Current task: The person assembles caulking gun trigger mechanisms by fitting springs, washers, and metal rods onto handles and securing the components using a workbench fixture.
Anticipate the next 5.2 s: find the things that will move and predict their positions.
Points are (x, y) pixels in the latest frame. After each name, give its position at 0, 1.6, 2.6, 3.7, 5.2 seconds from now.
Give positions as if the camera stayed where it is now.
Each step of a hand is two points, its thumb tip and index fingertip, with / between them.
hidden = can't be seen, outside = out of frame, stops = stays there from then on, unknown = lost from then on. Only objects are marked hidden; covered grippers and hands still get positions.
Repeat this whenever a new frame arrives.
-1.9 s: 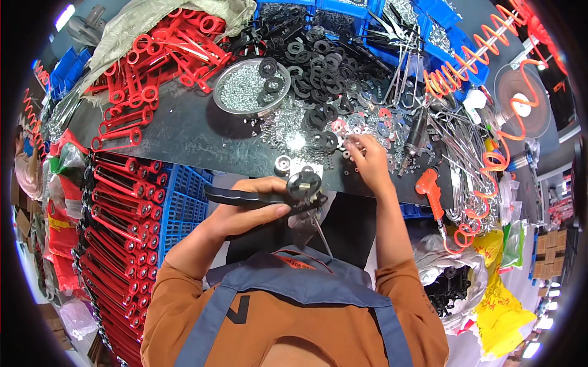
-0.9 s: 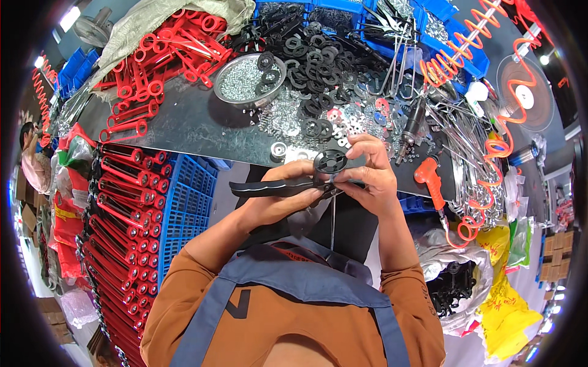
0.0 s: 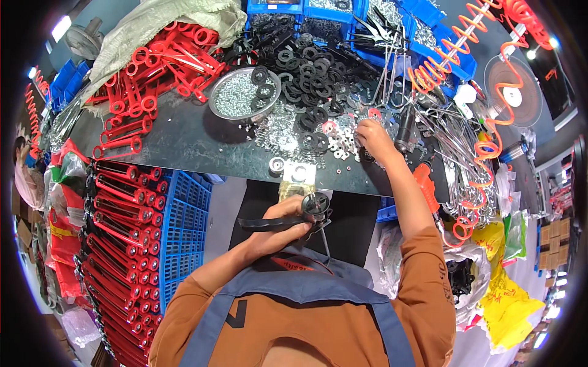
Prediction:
black caulking gun handle with rod: (303, 217) (391, 34) hidden hidden hidden
black caulking gun handle: hidden hidden hidden (339, 59) (302, 209)
left hand: (308, 227)/(309, 221) (252, 155)/(250, 128) (257, 214)/(263, 207) (253, 195)/(258, 189) (297, 222)/(297, 194)
right hand: (362, 132)/(360, 125) (391, 65)/(386, 72) (343, 94)/(343, 89) (346, 76)/(344, 75) (304, 242)/(305, 240)

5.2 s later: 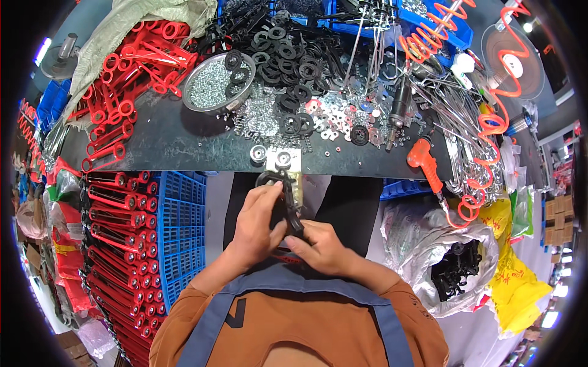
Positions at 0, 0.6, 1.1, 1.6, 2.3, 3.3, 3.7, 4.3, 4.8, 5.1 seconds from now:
black caulking gun handle: (287, 202) (233, 207) (263, 211) (277, 212) (238, 199) (234, 207) (250, 208) (284, 210) (277, 221) (285, 222)
small metal release plate: hidden hidden hidden hidden hidden hidden (409, 117) (404, 125) (285, 200) (290, 187)
small metal spring: hidden hidden (312, 145) (285, 193) (238, 182) (233, 186) (249, 189) (291, 183) hidden hidden
left hand: (284, 216)/(277, 186) (247, 200)/(247, 180) (260, 198)/(257, 178) (280, 202)/(271, 188) (238, 187)/(234, 178) (233, 191)/(230, 182) (246, 191)/(244, 183) (287, 186)/(285, 178) (280, 194)/(275, 191) (284, 205)/(282, 182)
right hand: (291, 238)/(293, 235) (309, 154)/(307, 147) (314, 148)/(312, 143) (289, 194)/(290, 187) (349, 110)/(349, 108) (376, 113)/(377, 105) (415, 115)/(421, 114) (415, 133)/(413, 134) (296, 213)/(294, 206) (295, 217)/(291, 205)

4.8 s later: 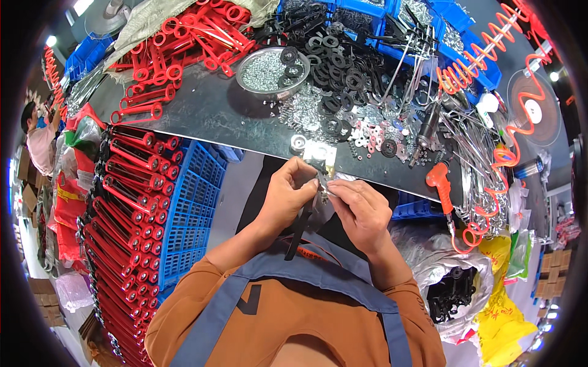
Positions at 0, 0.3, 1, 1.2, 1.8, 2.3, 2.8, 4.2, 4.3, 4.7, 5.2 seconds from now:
black caulking gun handle: (309, 204) (319, 203) (319, 186) (303, 191) (265, 171) (306, 157) (326, 172) (326, 177) (326, 176) (327, 189) (322, 188)
hooked metal rod: hidden hidden (469, 190) (440, 204) (317, 179) (334, 191) hidden (346, 217) (346, 216) (346, 221) (341, 222)
small metal release plate: (323, 183) (330, 173) (312, 165) (296, 169) (270, 156) (295, 180) (321, 205) hidden hidden hidden hidden
left hand: (317, 179)/(314, 175) (321, 188)/(322, 169) (306, 173)/(307, 155) (295, 180)/(295, 159) (276, 165)/(263, 141) (305, 185)/(322, 158) (266, 196)/(272, 154) (334, 185)/(332, 164) (333, 185)/(331, 165) (332, 204)/(331, 197) (331, 199)/(329, 194)
right hand: (333, 196)/(336, 186) (329, 202)/(329, 187) (470, 202)/(469, 207) (436, 214)/(432, 218) (366, 217)/(351, 195) (326, 199)/(330, 177) (328, 197)/(326, 185) (352, 187)/(345, 175) (357, 187)/(350, 177) (345, 195)/(347, 188) (364, 142)/(368, 139)

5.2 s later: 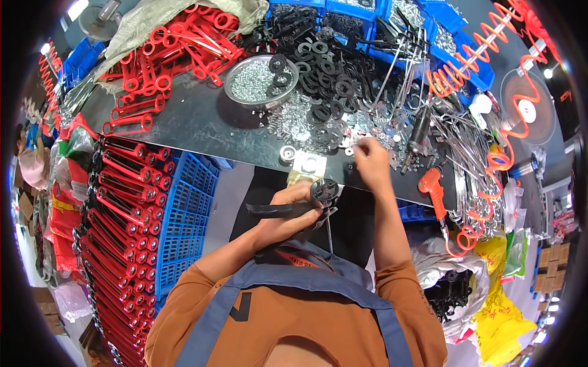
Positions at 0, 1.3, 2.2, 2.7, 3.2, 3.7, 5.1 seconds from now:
black caulking gun handle: (308, 204) (329, 214) (312, 197) (392, 17) (383, 23) hidden hidden
hooked metal rod: (330, 234) (342, 240) (328, 223) (382, 48) (378, 50) hidden hidden
left hand: (319, 212)/(316, 206) (336, 221)/(328, 161) (320, 206)/(334, 175) (260, 175)/(267, 153) (260, 192)/(268, 181) (259, 195)/(264, 186) (282, 208)/(280, 168)
right hand: (352, 150)/(356, 146) (347, 194)/(343, 181) (334, 223)/(329, 219) (379, 44)/(376, 47) (355, 56)/(364, 50) (294, 41)/(292, 39) (290, 244)/(293, 234)

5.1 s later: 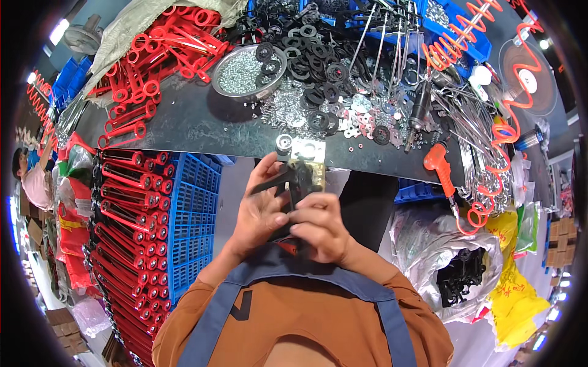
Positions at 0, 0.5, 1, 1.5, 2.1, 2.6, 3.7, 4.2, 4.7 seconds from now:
black caulking gun handle: (292, 188) (253, 181) (259, 183) (270, 190) (284, 200) (302, 193) (266, 185) (270, 193) (317, 196)
small metal release plate: hidden hidden hidden hidden hidden hidden hidden (427, 129) (384, 161)
small metal spring: hidden hidden hidden hidden hidden (307, 168) (267, 170) (270, 173) (328, 174)
left hand: (282, 200)/(278, 158) (253, 175)/(262, 153) (269, 184)/(268, 161) (274, 191)/(267, 159) (282, 195)/(286, 171) (302, 183)/(298, 163) (262, 176)/(257, 167) (265, 178)/(262, 167) (320, 175)/(317, 167)
right hand: (294, 237)/(296, 227) (340, 152)/(340, 145) (338, 133)/(334, 127) (303, 123)/(305, 117) (362, 116)/(363, 114) (314, 176)/(315, 170) (400, 118)/(400, 111) (430, 134)/(430, 125) (399, 162)/(396, 158)

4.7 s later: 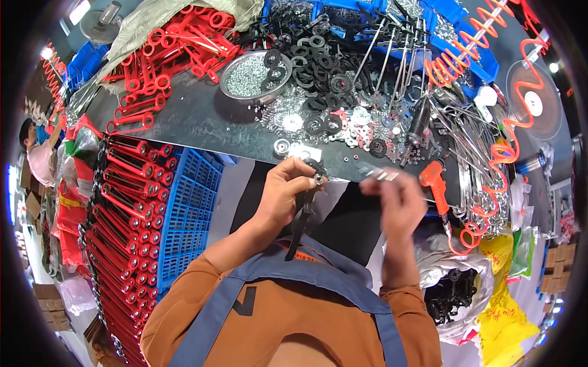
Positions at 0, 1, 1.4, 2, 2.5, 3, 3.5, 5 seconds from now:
black caulking gun handle: (306, 200) (288, 207) (295, 201) (297, 201) (293, 205) (261, 170) (264, 149) (301, 186)
hooked metal rod: hidden hidden hidden (474, 185) (433, 217) (311, 186) (307, 193) (323, 228)
small metal release plate: (375, 172) (298, 181) (310, 167) (309, 176) (308, 186) (269, 156) hidden hidden
left hand: (311, 180)/(309, 172) (296, 180)/(296, 174) (303, 188)/(301, 152) (301, 190)/(308, 161) (301, 198)/(306, 165) (267, 169)/(260, 137) (275, 180)/(282, 146) (306, 191)/(309, 173)
right hand: (390, 174)/(387, 170) (309, 203)/(306, 188) (322, 203)/(324, 180) (476, 203)/(477, 201) (434, 223)/(428, 217) (359, 228)/(344, 207) (321, 222)/(318, 199) (336, 183)/(333, 177)

